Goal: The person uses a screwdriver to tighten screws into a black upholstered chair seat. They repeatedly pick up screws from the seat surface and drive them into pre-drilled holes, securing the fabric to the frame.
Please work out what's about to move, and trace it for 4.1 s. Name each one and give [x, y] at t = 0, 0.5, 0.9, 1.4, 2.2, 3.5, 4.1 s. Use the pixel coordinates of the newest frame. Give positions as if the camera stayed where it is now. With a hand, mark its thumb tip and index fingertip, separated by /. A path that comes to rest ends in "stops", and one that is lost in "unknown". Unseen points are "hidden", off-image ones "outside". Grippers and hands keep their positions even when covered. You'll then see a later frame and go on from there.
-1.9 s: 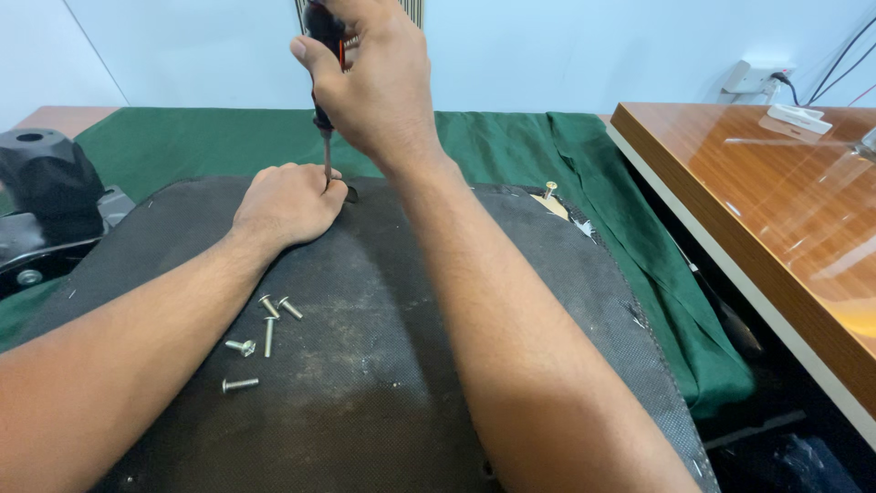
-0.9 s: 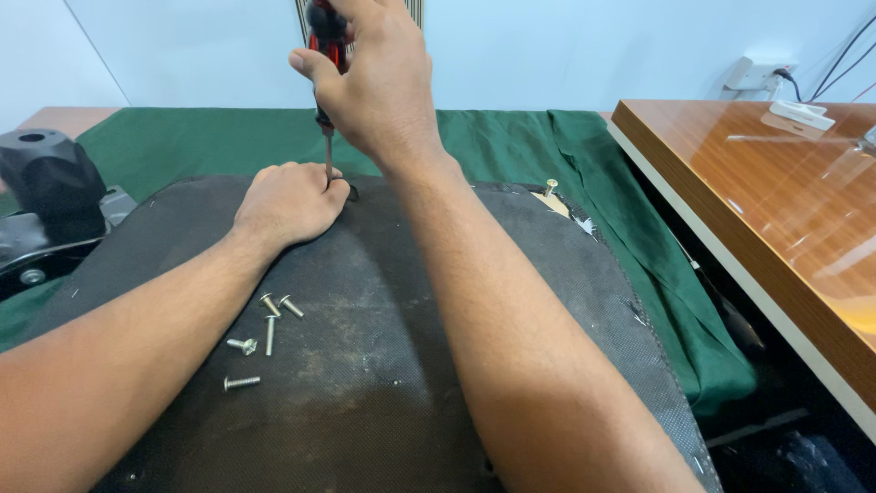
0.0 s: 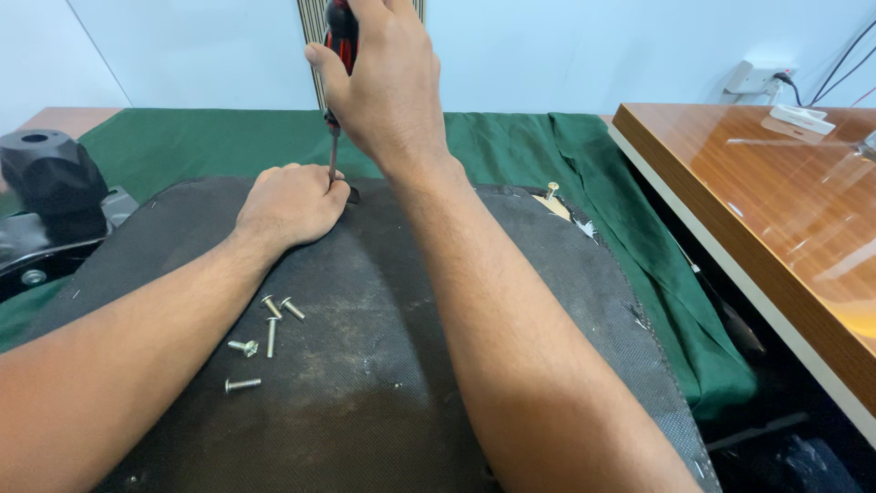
right hand: [313, 46]/outside [310, 39]/outside [317, 41]/outside [317, 44]/[335, 0] [306, 40]/[321, 3] [329, 37]/[340, 0] [298, 48]/[333, 12]

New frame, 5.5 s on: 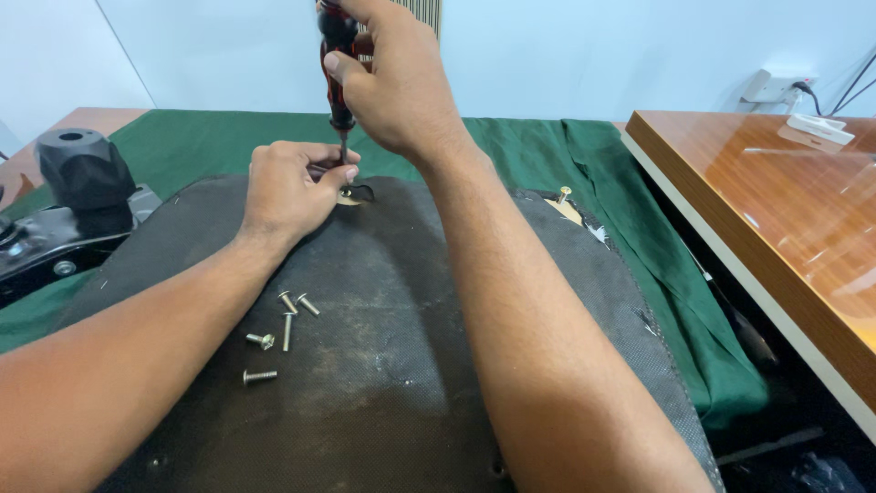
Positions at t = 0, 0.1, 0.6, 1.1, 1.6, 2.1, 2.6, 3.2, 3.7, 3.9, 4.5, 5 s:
red and black screwdriver: [339, 96] [341, 99] [342, 97] [339, 101] [344, 104] [341, 103] [339, 104] [341, 100] [335, 100] [339, 101] [363, 114] [342, 101]
right hand: [335, 61]/[328, 8] [326, 56]/[324, 2] [297, 55]/outside [318, 52]/outside [299, 68]/[310, 11] [314, 60]/[310, 5] [314, 76]/[291, 12] [313, 65]/[316, 9] [331, 74]/outside [318, 74]/[311, 7] [320, 59]/[321, 19] [346, 75]/[313, 2]

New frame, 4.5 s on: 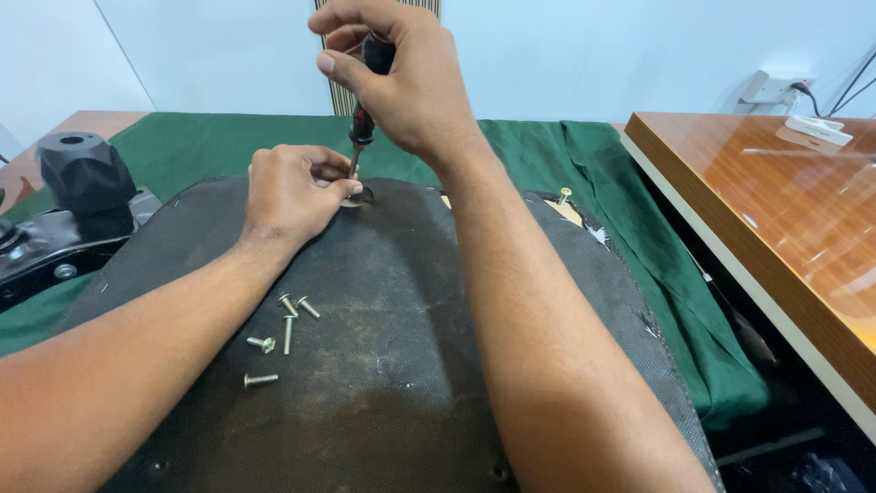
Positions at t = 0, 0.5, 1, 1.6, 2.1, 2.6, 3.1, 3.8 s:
red and black screwdriver: [364, 115] [343, 102] [357, 102] [341, 92] [344, 96] [355, 98] [349, 103] [339, 104]
left hand: [356, 184]/[350, 170] [351, 179]/[356, 166] [360, 175]/[351, 163] [348, 173]/[355, 155] [337, 182]/[360, 154] [327, 187]/[358, 162] [360, 177]/[356, 163] [351, 176]/[361, 149]
right hand: [321, 60]/[322, 21] [347, 76]/[314, 3] [322, 73]/[352, 38] [355, 53]/outside [331, 48]/outside [344, 45]/[352, 2] [308, 63]/[328, 17] [326, 67]/[296, 2]

